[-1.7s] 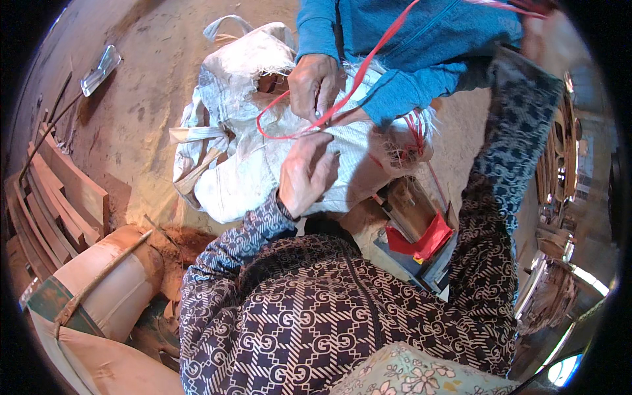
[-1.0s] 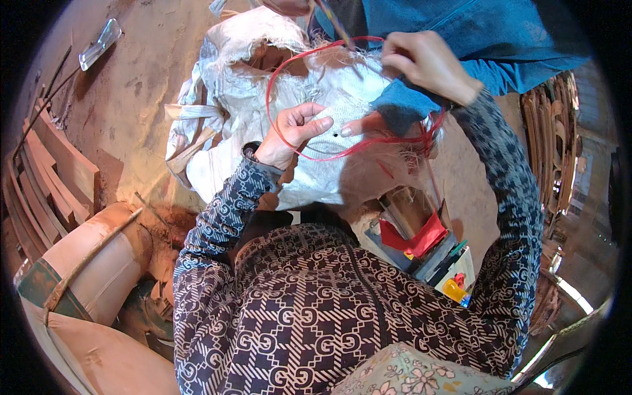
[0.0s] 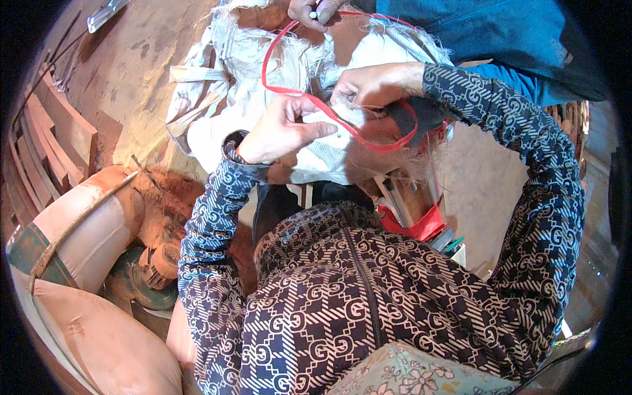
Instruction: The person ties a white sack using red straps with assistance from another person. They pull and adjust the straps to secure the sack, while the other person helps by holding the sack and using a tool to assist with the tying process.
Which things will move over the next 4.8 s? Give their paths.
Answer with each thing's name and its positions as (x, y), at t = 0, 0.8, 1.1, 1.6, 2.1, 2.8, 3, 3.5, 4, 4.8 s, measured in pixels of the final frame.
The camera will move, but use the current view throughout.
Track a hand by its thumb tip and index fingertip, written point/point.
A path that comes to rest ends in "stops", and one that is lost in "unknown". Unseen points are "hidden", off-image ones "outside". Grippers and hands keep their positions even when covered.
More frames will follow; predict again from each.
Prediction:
white woven sack: (301, 79) (262, 114) (252, 117) (270, 130) (276, 121) (276, 118) (274, 119) (274, 118) (271, 122) (252, 118)
red plastic strap: (281, 90) (303, 106) (298, 105) (338, 80) (345, 74) (336, 85) (337, 85) (340, 82) (314, 83) (270, 125)
left hand: (333, 134)/(333, 126) (323, 141)/(317, 133) (319, 139)/(309, 130) (326, 166)/(318, 154) (326, 156)/(321, 147) (313, 157)/(306, 148) (308, 161)/(307, 151) (312, 162)/(314, 157) (296, 162)/(289, 158) (301, 150)/(287, 157)
right hand: (352, 121)/(346, 123) (343, 149)/(323, 143) (339, 154)/(318, 149) (357, 205)/(333, 197) (353, 173)/(329, 163) (323, 142)/(305, 130) (323, 136)/(304, 126) (323, 129)/(303, 121) (314, 125)/(295, 119) (292, 130)/(292, 121)

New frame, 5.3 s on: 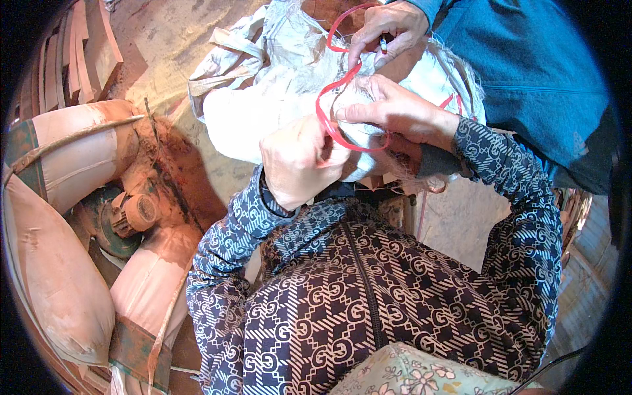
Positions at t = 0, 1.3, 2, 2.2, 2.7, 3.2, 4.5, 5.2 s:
white woven sack: (304, 96) (266, 91) (329, 99) (331, 105) (332, 108) (329, 99) (372, 110) (389, 126)
red plastic strap: (320, 104) (376, 86) (313, 96) (319, 96) (306, 88) (299, 82) (453, 228) (368, 236)
left hand: (345, 134)/(332, 124) (365, 86)/(380, 58) (309, 99)/(314, 88) (332, 124)/(332, 100) (323, 104)/(330, 89) (322, 103)/(325, 87) (337, 131)/(346, 126) (342, 202)/(343, 208)
right hand: (341, 118)/(338, 119) (356, 103)/(337, 102) (351, 101)/(341, 113) (347, 97)/(335, 104) (346, 102)/(333, 110) (351, 93)/(332, 89) (532, 254)/(544, 234) (384, 251)/(383, 240)

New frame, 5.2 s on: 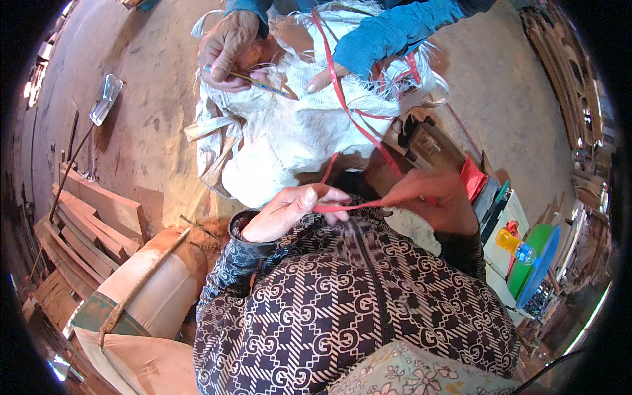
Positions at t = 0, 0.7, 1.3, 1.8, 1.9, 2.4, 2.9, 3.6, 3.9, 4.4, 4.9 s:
white woven sack: (296, 118) (296, 118) (296, 118) (296, 118) (296, 118) (296, 118) (309, 120) (306, 139) (308, 142) (293, 133) (294, 133)
red plastic strap: (373, 204) (305, 124) (319, 115) (301, 110) (289, 114) (291, 95) (291, 127) (299, 134) (305, 138) (305, 135) (304, 146)
left hand: (324, 195)/(341, 195) (338, 168)/(336, 179) (331, 153)/(339, 164) (332, 147)/(332, 157) (329, 144)/(330, 156) (299, 124)/(300, 130) (297, 96)/(308, 94) (302, 112)/(309, 107) (304, 117)/(310, 110) (299, 128)/(309, 122) (305, 120)/(313, 116)
right hand: (401, 206)/(389, 197) (356, 170)/(337, 151) (346, 165)/(329, 148) (354, 157)/(342, 146) (352, 157)/(342, 144) (347, 139)/(348, 134) (340, 113)/(342, 110) (324, 116)/(326, 113) (319, 114)/(325, 112) (320, 126)/(326, 123) (318, 123)/(327, 120)

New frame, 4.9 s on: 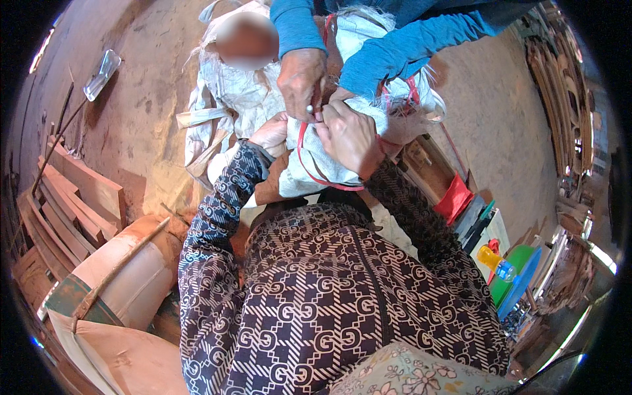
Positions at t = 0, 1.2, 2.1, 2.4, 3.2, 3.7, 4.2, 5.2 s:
white woven sack: (294, 128) (301, 117) (287, 141) (294, 125) (317, 115) (314, 109) (335, 107) (301, 108)
red plastic strap: (301, 143) (289, 142) (203, 135) (194, 127) (195, 151) (192, 142) (348, 48) (197, 49)
left hand: (304, 117)/(312, 115) (290, 123)/(301, 116) (80, 159)/(83, 157) (84, 187)/(82, 188) (80, 278)/(79, 282) (49, 252)/(47, 242) (348, 68)/(338, 61) (105, 64)/(119, 65)
right hand: (318, 122)/(327, 119) (323, 95)/(324, 85) (343, 154)/(342, 151) (373, 90)/(374, 88) (414, 115)/(420, 93) (391, 132)/(397, 114) (375, 138)/(375, 128) (383, 105)/(400, 75)

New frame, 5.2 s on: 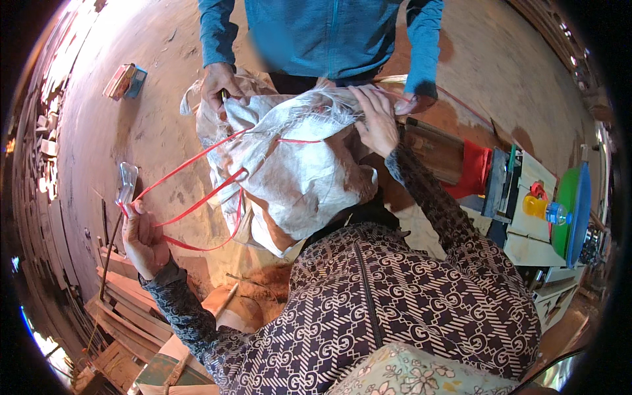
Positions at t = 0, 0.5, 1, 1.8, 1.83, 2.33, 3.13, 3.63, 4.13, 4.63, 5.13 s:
white woven sack: (291, 163) (282, 177) (293, 163) (304, 168) (306, 166) (312, 163) (315, 154) (309, 148) (297, 162) (291, 158) (291, 160)
red plastic strap: (183, 166) (189, 168) (186, 177) (187, 184) (184, 175) (192, 141) (218, 143) (216, 170) (213, 178) (228, 177) (235, 205)
left hand: (124, 206)/(135, 203) (132, 211)/(137, 207) (134, 218)/(138, 218) (129, 251)/(135, 248) (136, 247)/(143, 242) (165, 209)/(173, 211) (185, 213)/(195, 219) (190, 225)/(200, 228) (156, 232)/(168, 237) (183, 239)/(195, 241) (189, 265)/(201, 266)
right hand: (360, 121)/(356, 88) (278, 161)/(268, 149) (325, 135)/(321, 123) (372, 151)/(372, 131) (370, 158)/(369, 134) (359, 174)/(355, 147) (353, 169)/(350, 140) (363, 166)/(362, 139) (378, 144)/(377, 130) (338, 124)/(340, 113) (332, 129)/(342, 118)

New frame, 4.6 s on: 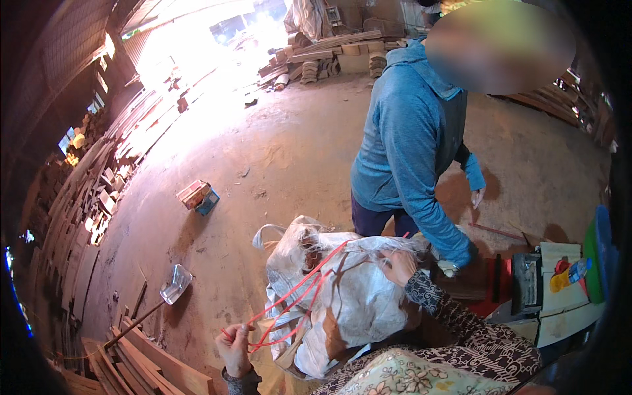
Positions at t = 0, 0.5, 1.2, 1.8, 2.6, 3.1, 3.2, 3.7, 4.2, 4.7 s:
white woven sack: (341, 291) (341, 293) (352, 286) (341, 293) (334, 305) (334, 302) (328, 301) (324, 300) (331, 287) (337, 281)
red plastic strap: (291, 291) (292, 312) (340, 314) (308, 338) (304, 280) (290, 293) (290, 296) (260, 299) (270, 300) (261, 280)
left hand: (242, 323)/(251, 330) (241, 343)/(249, 348) (282, 388)/(276, 389) outside (308, 280)/(310, 273) (265, 300)/(269, 302) (254, 307)/(262, 307) (218, 318)/(221, 317) (231, 327)/(238, 327) (211, 301)/(218, 301)
right hand: (380, 265)/(382, 257) (375, 269)/(384, 261) (418, 232)/(421, 224) (424, 244)/(422, 238) (327, 261)/(315, 250) (343, 288)/(329, 287) (349, 288)/(338, 285) (377, 289)/(363, 282) (371, 269)/(366, 259) (360, 259)/(353, 245)

